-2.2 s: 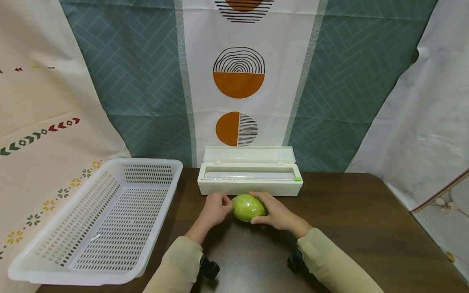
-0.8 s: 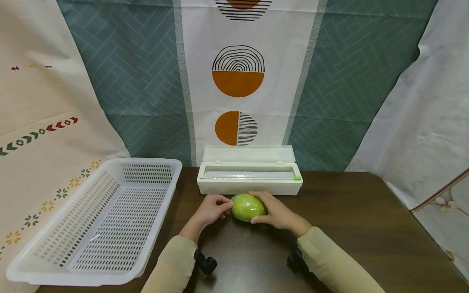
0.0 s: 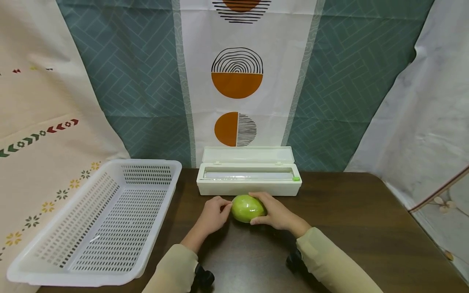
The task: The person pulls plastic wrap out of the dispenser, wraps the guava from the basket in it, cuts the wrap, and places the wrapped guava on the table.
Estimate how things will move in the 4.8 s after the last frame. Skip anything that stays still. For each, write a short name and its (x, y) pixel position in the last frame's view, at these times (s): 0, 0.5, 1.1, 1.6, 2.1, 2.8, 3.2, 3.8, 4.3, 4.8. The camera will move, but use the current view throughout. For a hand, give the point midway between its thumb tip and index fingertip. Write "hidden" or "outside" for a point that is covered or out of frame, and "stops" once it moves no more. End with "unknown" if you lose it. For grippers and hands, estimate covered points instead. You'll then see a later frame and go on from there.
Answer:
right hand: (248, 208) (248, 210) (247, 209) (247, 209) (247, 209) (247, 209) (247, 208) (248, 206) (254, 209) (255, 215)

